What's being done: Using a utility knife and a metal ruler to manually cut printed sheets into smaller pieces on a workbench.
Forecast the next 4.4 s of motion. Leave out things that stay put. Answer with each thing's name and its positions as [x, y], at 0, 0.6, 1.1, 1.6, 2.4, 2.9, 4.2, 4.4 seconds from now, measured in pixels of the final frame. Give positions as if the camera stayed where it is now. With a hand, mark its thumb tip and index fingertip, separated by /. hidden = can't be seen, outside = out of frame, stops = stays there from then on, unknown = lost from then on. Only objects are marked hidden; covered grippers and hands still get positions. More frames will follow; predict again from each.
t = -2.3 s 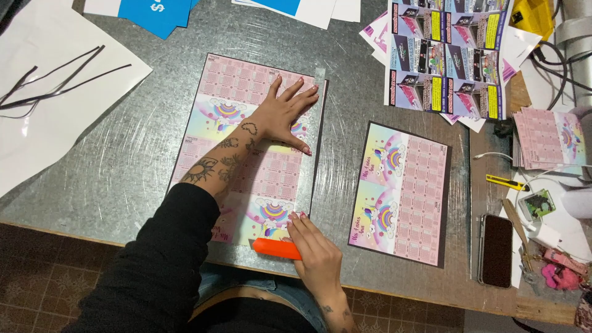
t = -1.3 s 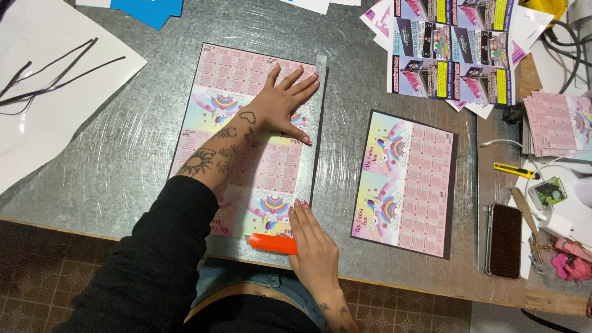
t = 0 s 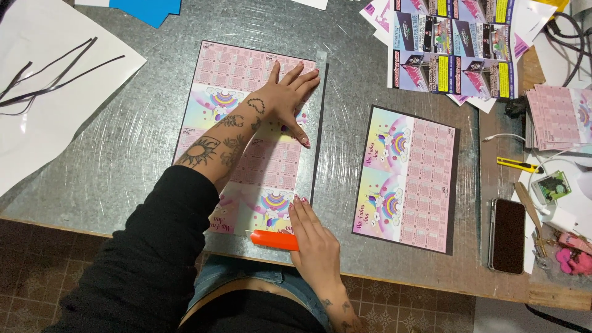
orange utility knife: [276, 240] [277, 239] [277, 239] [278, 239] [342, 79] [333, 73] [318, 119] [315, 146]
left hand: [304, 146]/[320, 78] [305, 149]/[319, 78] [304, 150]/[319, 77] [304, 150]/[319, 77] [303, 133]/[323, 79] [313, 108]/[324, 77] stops
right hand: [300, 242]/[291, 207] [297, 241]/[293, 207] [302, 244]/[294, 206] [302, 244]/[294, 207] [342, 94]/[347, 75] [333, 85]/[336, 70] [319, 137]/[323, 119] [316, 167]/[321, 148]

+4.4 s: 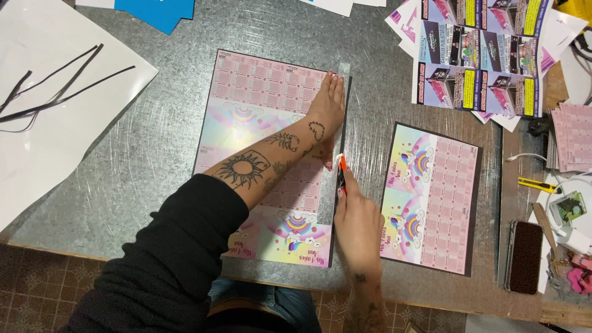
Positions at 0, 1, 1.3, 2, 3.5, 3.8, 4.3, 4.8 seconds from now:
orange utility knife: [342, 172] [341, 229] [393, 191] [357, 88] [345, 153] [343, 176] [338, 211] [372, 210]
left hand: [332, 118]/[343, 93] [331, 132]/[344, 95] [338, 121]/[345, 94] [332, 122]/[345, 91] [337, 115]/[346, 91] [334, 116]/[345, 91] [333, 125]/[344, 94] [328, 150]/[346, 92]
right hand: [344, 195]/[347, 174] [342, 254]/[347, 227] [394, 208]/[401, 182] [358, 102]/[362, 86] [347, 176]/[350, 154] [347, 198]/[349, 174] [339, 237]/[346, 209] [372, 229]/[378, 202]

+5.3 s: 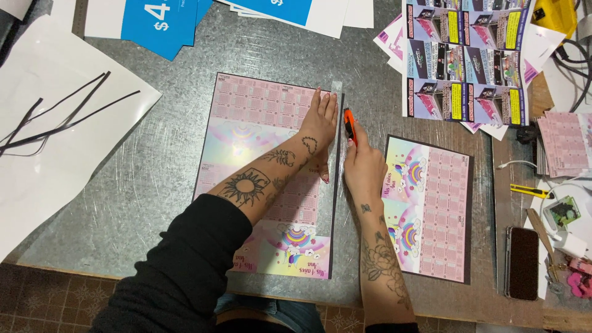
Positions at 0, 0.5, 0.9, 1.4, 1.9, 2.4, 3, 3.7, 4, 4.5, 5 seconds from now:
orange utility knife: [350, 126] [348, 117] [361, 121] [362, 127] [360, 112] [375, 140] [398, 212] [362, 126] [355, 106] [346, 106] [344, 108]
left hand: [327, 132]/[338, 108] [327, 134]/[339, 108] [323, 140]/[340, 108] [323, 178]/[338, 107] [318, 150]/[338, 107] [323, 136]/[337, 110] [315, 157]/[337, 110] [322, 142]/[336, 108] [327, 135]/[337, 108] [334, 140]/[338, 107] [331, 145]/[337, 109]
right hand: [352, 144]/[355, 124] [355, 136]/[355, 116] [364, 129]/[364, 113] [369, 129]/[367, 113] [362, 123]/[366, 103] [379, 148]/[365, 130] [398, 220]/[388, 201] [363, 137]/[370, 116] [353, 115]/[360, 98] [340, 120]/[346, 99] [339, 123]/[343, 103]

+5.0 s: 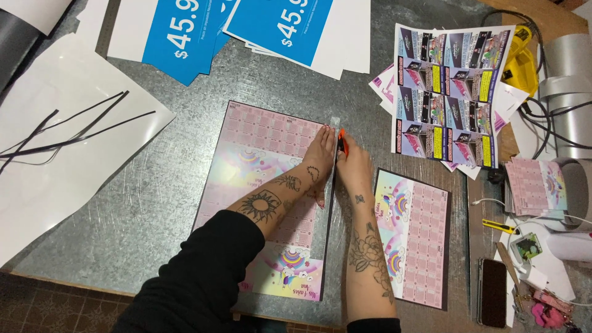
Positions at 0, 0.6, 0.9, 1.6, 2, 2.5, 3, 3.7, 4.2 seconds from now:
orange utility knife: [342, 142] [344, 154] [347, 142] [343, 143] [342, 152] [342, 166] [338, 188] [333, 211] [332, 231]
right hand: [337, 155]/[342, 138] [340, 165]/[346, 147] [344, 155]/[350, 136] [334, 154]/[340, 135] [335, 164]/[340, 145] [338, 176]/[343, 157] [336, 201]/[338, 180] [333, 224]/[337, 202] [332, 245]/[336, 220]

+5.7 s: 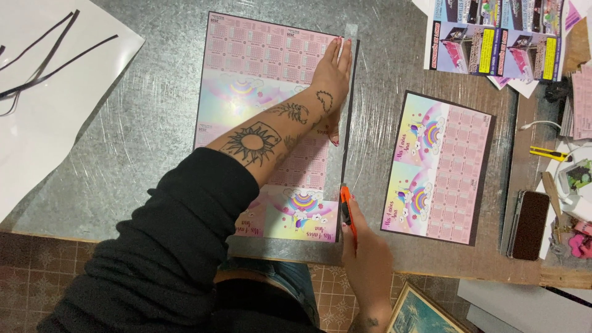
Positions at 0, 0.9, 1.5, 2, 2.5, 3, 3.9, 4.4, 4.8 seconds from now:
orange utility knife: [347, 209] [354, 167] [352, 168] [349, 175] [345, 190] [362, 187] [353, 174] [352, 173] [350, 181]
left hand: [336, 99]/[351, 58] [330, 134]/[351, 57] [340, 90]/[351, 56] [335, 121]/[351, 56] [341, 88]/[350, 55] [336, 109]/[351, 55] [334, 163]/[351, 77] stops
right hand: [347, 227]/[349, 194] [356, 183]/[361, 154] [354, 183]/[358, 154] [349, 191]/[354, 164] [345, 208]/[349, 179] [360, 203]/[366, 175] [355, 189]/[358, 162] [352, 190]/[354, 162] [348, 197]/[351, 168]

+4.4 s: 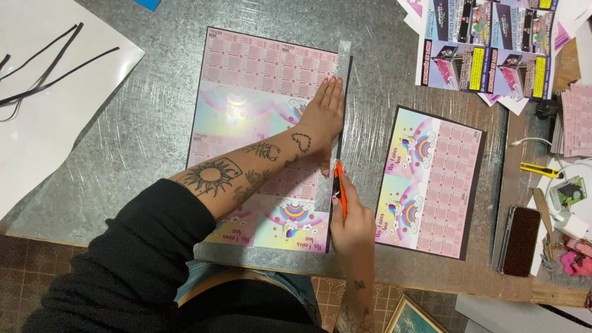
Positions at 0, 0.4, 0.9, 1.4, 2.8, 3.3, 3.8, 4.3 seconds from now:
orange utility knife: [339, 188] [338, 195] [336, 198] [334, 208] [331, 234] [330, 241] [375, 221] [362, 92]
left hand: [324, 173]/[342, 94] [324, 175]/[343, 93] [323, 175]/[343, 93] [325, 169]/[343, 94] [324, 167]/[344, 105] [330, 160]/[344, 96] [320, 160]/[344, 93] [324, 150]/[346, 93]
right hand: [339, 204]/[342, 176] [336, 211]/[340, 183] [333, 214]/[338, 187] [330, 221]/[337, 192] [327, 251]/[337, 221] [328, 258]/[335, 227] [369, 234]/[379, 201] [359, 106]/[369, 80]

